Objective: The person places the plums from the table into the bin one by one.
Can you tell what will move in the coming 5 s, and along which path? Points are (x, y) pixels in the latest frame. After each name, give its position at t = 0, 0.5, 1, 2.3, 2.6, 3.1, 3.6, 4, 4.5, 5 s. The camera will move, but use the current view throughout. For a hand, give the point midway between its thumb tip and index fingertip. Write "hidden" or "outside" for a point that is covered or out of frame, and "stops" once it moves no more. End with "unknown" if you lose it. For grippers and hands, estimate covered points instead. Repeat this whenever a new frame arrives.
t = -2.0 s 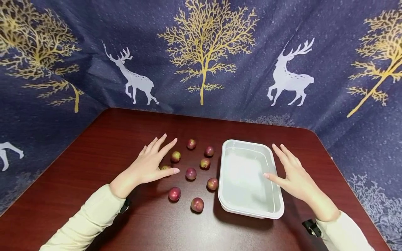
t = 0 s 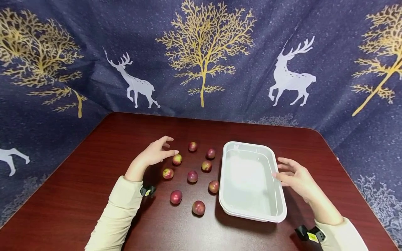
yellow-red plum: (177, 160) (177, 160) (177, 159) (176, 158) (176, 156) (177, 154) (184, 155) (188, 153) (201, 154) (216, 158)
left hand: (174, 147) (175, 150) (178, 154) (177, 154) (177, 152) (177, 150) (183, 151) (188, 149) (200, 150) (215, 154)

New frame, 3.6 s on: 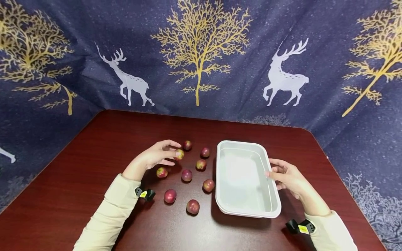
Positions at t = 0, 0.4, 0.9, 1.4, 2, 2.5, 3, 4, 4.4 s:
yellow-red plum: (179, 154) (183, 152) (195, 153) (209, 157) (226, 162) (237, 171) (247, 181) (244, 192) (244, 192)
left hand: (178, 150) (183, 148) (195, 149) (210, 153) (228, 158) (240, 168) (251, 179) (241, 170) (233, 159)

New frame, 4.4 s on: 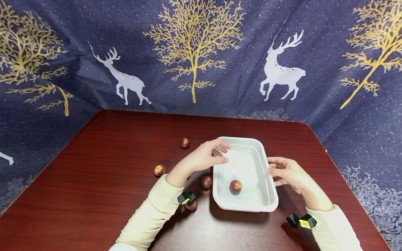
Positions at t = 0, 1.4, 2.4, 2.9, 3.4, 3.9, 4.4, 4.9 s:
left hand: (229, 156) (209, 142) (210, 151) (209, 155) (207, 154) (203, 148) (204, 144) (210, 144)

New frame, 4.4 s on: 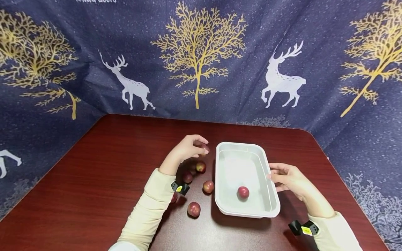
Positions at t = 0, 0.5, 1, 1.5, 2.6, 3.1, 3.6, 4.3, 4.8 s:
dark red plum: (205, 150) (211, 152) (217, 156) (227, 159) (246, 168) (249, 174) stops
left hand: (207, 148) (212, 148) (219, 150) (228, 153) (248, 167) (245, 164) (233, 151) (203, 131) (193, 135)

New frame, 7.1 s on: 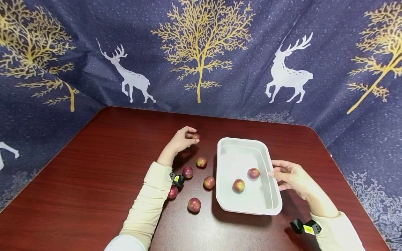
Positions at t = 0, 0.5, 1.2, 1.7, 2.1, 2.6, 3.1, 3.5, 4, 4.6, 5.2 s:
red plum with a yellow patch: (195, 139) (201, 136) (213, 138) (229, 144) (240, 154) (248, 168) (258, 201) stops
left hand: (196, 136) (200, 134) (212, 135) (228, 142) (239, 152) (248, 167) (245, 166) (240, 156) (227, 143) (217, 142) (212, 148)

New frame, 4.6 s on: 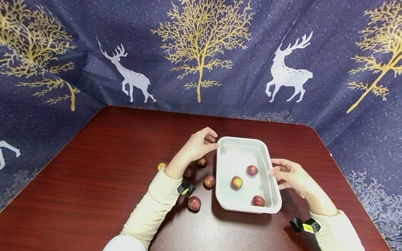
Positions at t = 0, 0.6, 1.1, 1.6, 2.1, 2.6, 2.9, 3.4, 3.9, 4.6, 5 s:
red and yellow-green plum: (202, 162) (202, 162) (202, 162) (202, 161) (203, 160) (203, 159) (202, 156) (204, 153) (205, 150) (214, 146) (223, 150)
left hand: (217, 141) (212, 147) (208, 152) (205, 158) (205, 160) (205, 158) (205, 156) (206, 153) (208, 150) (216, 143) (225, 147)

